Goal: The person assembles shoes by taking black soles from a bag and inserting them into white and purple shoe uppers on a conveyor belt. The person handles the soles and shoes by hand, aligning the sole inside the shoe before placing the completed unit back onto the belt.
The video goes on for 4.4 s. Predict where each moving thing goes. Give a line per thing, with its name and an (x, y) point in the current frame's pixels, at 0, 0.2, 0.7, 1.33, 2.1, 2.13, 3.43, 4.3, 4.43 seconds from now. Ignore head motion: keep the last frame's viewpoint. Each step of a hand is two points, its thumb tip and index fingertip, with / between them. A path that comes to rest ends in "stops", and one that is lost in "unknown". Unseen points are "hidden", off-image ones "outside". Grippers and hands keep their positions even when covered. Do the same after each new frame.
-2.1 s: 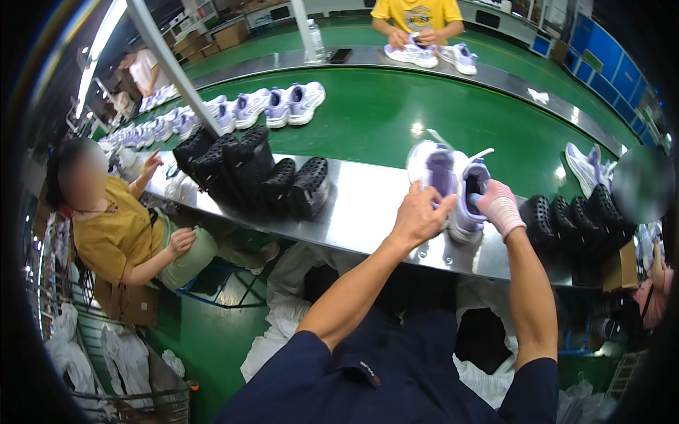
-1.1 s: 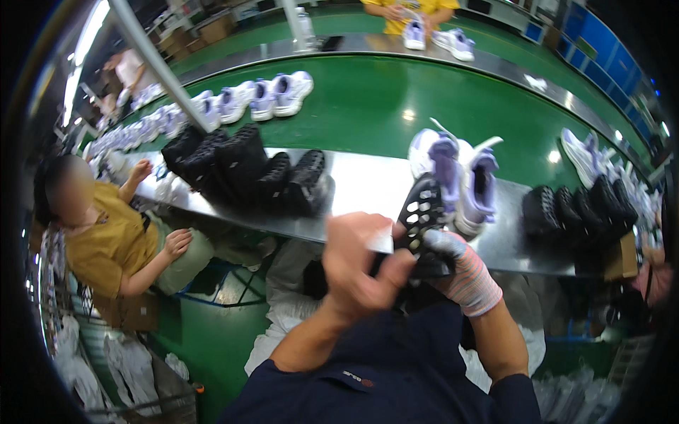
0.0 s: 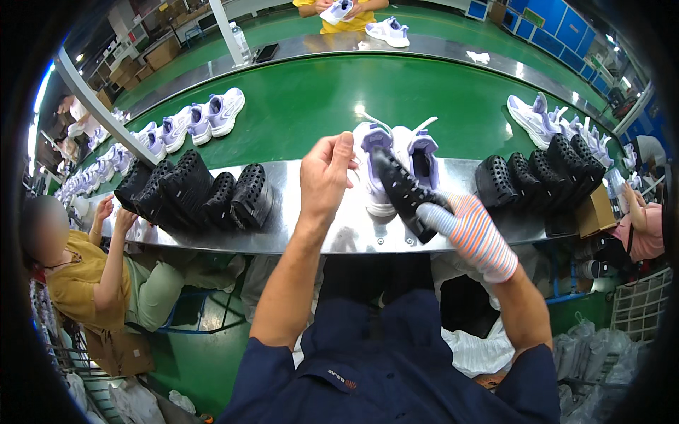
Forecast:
white and purple sneaker: (371, 170) (371, 175) (372, 193) (368, 189) (375, 201) (375, 202) (352, 169) (298, 94) (335, 36)
white and purple sneaker: (419, 161) (419, 161) (419, 161) (419, 161) (419, 161) (419, 161) (419, 161) (348, 94) (370, 17)
black perforated shoe insert: (408, 195) (404, 189) (373, 171) (374, 177) hidden hidden (361, 168) (315, 82) (309, 90)
left hand: (348, 133)/(357, 144) (372, 140)/(351, 125) (374, 154)/(370, 157) (345, 120)/(357, 136) (351, 121)/(364, 156) (352, 121)/(364, 155) (364, 215)/(368, 183) (338, 117)/(335, 98) (365, 152)/(362, 132)
right hand: (421, 212)/(421, 218) (418, 194)/(424, 199) (389, 191)/(391, 186) (382, 191)/(397, 189) (388, 195)/(391, 191) (387, 195)/(389, 191) (441, 164)/(456, 157) (432, 219)/(446, 208) (427, 218)/(442, 207)

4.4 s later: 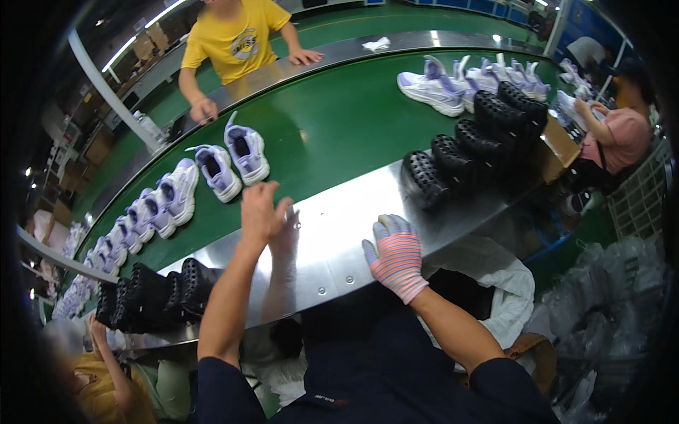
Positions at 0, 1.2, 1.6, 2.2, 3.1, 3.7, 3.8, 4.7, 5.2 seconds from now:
left hand: (285, 201)/(275, 183) (325, 219)/(320, 211) (324, 218)/(318, 210) (315, 216)/(316, 212) (321, 218)/(321, 213) (322, 218)/(322, 212) (322, 217)/(321, 212) (259, 274)/(252, 268) (199, 316)/(195, 328)
right hand: (367, 244)/(379, 226) (369, 241)/(378, 226) (360, 240)/(370, 220) (338, 222)/(337, 213) (341, 221)/(347, 208) (343, 218)/(348, 207) (343, 217)/(349, 207) (348, 213)/(351, 203) (272, 274)/(263, 242)

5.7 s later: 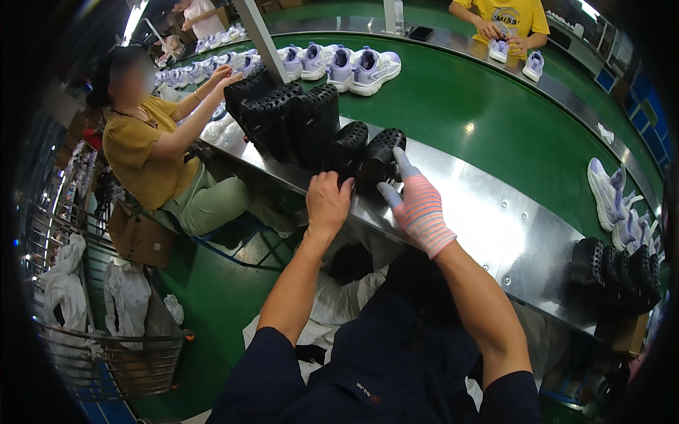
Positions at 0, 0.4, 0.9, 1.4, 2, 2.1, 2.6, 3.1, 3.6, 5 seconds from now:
white and purple sneaker: (605, 194) (605, 194) (605, 194) (605, 194) (605, 194) (605, 194) (605, 194) (605, 194) (605, 194) (583, 175)
white and purple sneaker: hidden hidden (632, 228) (632, 228) (632, 228) (632, 228) (632, 228) (632, 228) (632, 228) (609, 204)
left hand: (350, 180)/(338, 182) (354, 204)/(354, 202) (470, 199)/(473, 185) (467, 198)/(470, 186) (467, 199)/(469, 186) (468, 199)/(470, 186) (468, 199)/(471, 186) (469, 199)/(471, 187) (467, 200)/(469, 188) (467, 207)/(469, 192)
right hand: (384, 188)/(403, 152) (492, 219)/(505, 204) (484, 207)/(495, 202) (561, 267)/(560, 275) (541, 256)/(540, 262) (534, 245)/(531, 252) (529, 241)/(527, 249) (529, 242)/(528, 248) (528, 242)/(528, 248) (597, 207)/(600, 201)

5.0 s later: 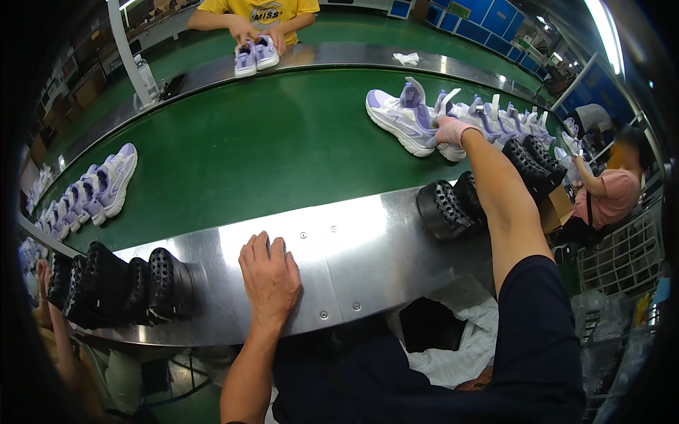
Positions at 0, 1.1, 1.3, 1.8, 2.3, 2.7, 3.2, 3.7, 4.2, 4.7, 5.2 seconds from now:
white and purple sneaker: (401, 121) (249, 271) (249, 271) (249, 271) (249, 271) (249, 271) (249, 271) (247, 256) (253, 289) stops
white and purple sneaker: (446, 129) (333, 296) (333, 296) (333, 296) (323, 293) (365, 262) (356, 246) (338, 242) (337, 261) stops
black perforated shoe insert: hidden (555, 166) (543, 158) (446, 345) (367, 303) (361, 231) (353, 225) (340, 227) (345, 233) stops
black perforated shoe insert: hidden hidden hidden hidden hidden hidden hidden hidden (78, 282) (194, 347) (296, 338)
left hand: (286, 258)/(278, 243) (236, 290)/(230, 286) (264, 300)/(259, 296) (421, 360)/(430, 299) (315, 239)/(298, 200) (353, 213)/(350, 199) (341, 239)/(323, 225) (302, 281)/(274, 273) (75, 308)/(61, 309) (216, 387)/(177, 394) (282, 284)/(274, 258)
right hand: (434, 140)/(435, 130) (532, 175)/(545, 166) (530, 173)/(544, 166) (461, 351)/(469, 316) (376, 309)/(404, 297) (361, 255)/(368, 247) (366, 233)/(374, 225) (356, 228)/(361, 220) (382, 260)/(388, 249) (278, 353)/(269, 306) (313, 377)/(329, 317)

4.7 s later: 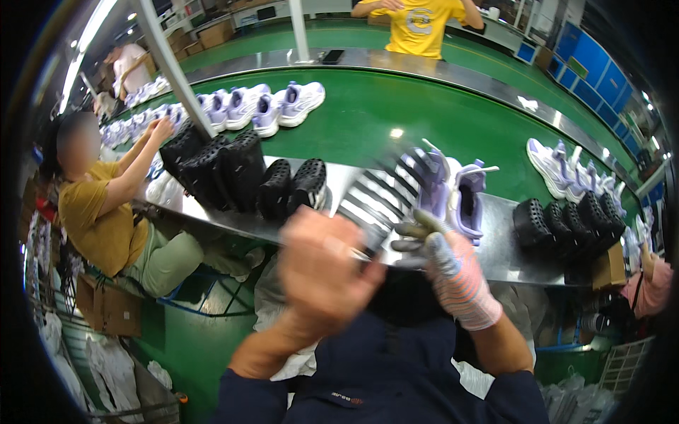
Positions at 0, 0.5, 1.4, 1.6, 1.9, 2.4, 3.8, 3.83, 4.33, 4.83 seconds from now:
white and purple sneaker: (435, 185) (435, 185) (416, 212) (412, 218) (419, 213) (422, 208) (373, 121) stops
black perforated shoe insert: (382, 201) (438, 230) (425, 197) (423, 207) (423, 189) (427, 199) (373, 113) stops
white and purple sneaker: (548, 167) (548, 167) (548, 167) (548, 167) (548, 167) (548, 167) (548, 167) (548, 167) (533, 163) (497, 140)
white and purple sneaker: hidden hidden hidden hidden hidden hidden (575, 179) (575, 179) (560, 177) (521, 159)
left hand: (369, 245)/(352, 224) (444, 198)/(441, 183) (427, 184)/(417, 181) (418, 183)/(414, 182) (431, 180)/(430, 179) (413, 213)/(404, 181) (417, 168)/(423, 150) (424, 183)/(430, 164) (447, 223)/(443, 200) (450, 225)/(446, 198)
right hand: (432, 234)/(420, 216) (445, 264)/(463, 232) (442, 216)/(447, 213) (443, 230)/(444, 223) (432, 203)/(436, 197) (440, 205)/(442, 204) (462, 247)/(477, 238) (461, 247)/(476, 239) (552, 174)/(555, 169) (509, 144)/(513, 145)

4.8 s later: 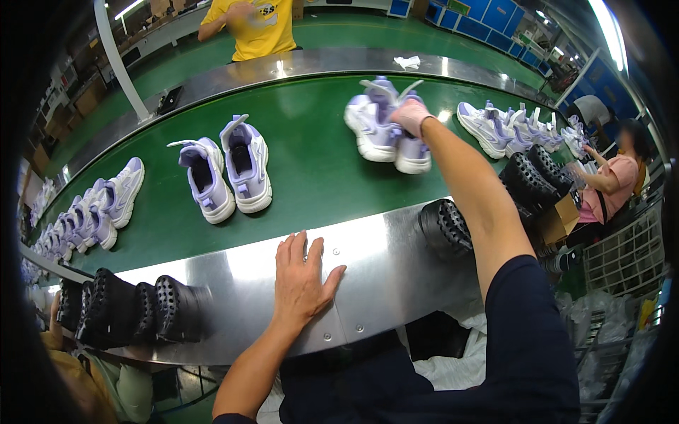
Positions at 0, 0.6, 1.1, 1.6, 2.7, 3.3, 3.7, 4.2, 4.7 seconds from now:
white and purple sneaker: (371, 125) (301, 299) (357, 356) (357, 356) (357, 356) (311, 286) (323, 298) stops
white and purple sneaker: (411, 136) (357, 271) (357, 271) (357, 271) (421, 267) (401, 256) (384, 283) stops
black perforated shoe insert: hidden hidden (568, 180) (485, 393) (437, 264) (409, 252) (389, 274) stops
black perforated shoe insert: hidden hidden hidden hidden hidden hidden hidden (74, 309) (359, 367)
left hand: (338, 270)/(318, 242) (297, 298)/(264, 266) (336, 327)/(342, 321) (441, 379)/(446, 334) (409, 251)/(377, 202) (357, 296)/(326, 281) (262, 329)/(238, 310) (78, 322)/(66, 320) (352, 413)/(312, 376)
right hand: (390, 123)/(396, 120) (412, 242)/(413, 226) (541, 187)/(552, 178) (480, 367)/(486, 342) (417, 258)/(426, 242) (409, 231)/(410, 227) (410, 231)/(421, 215) (418, 287)/(415, 270) (373, 378)/(346, 364)

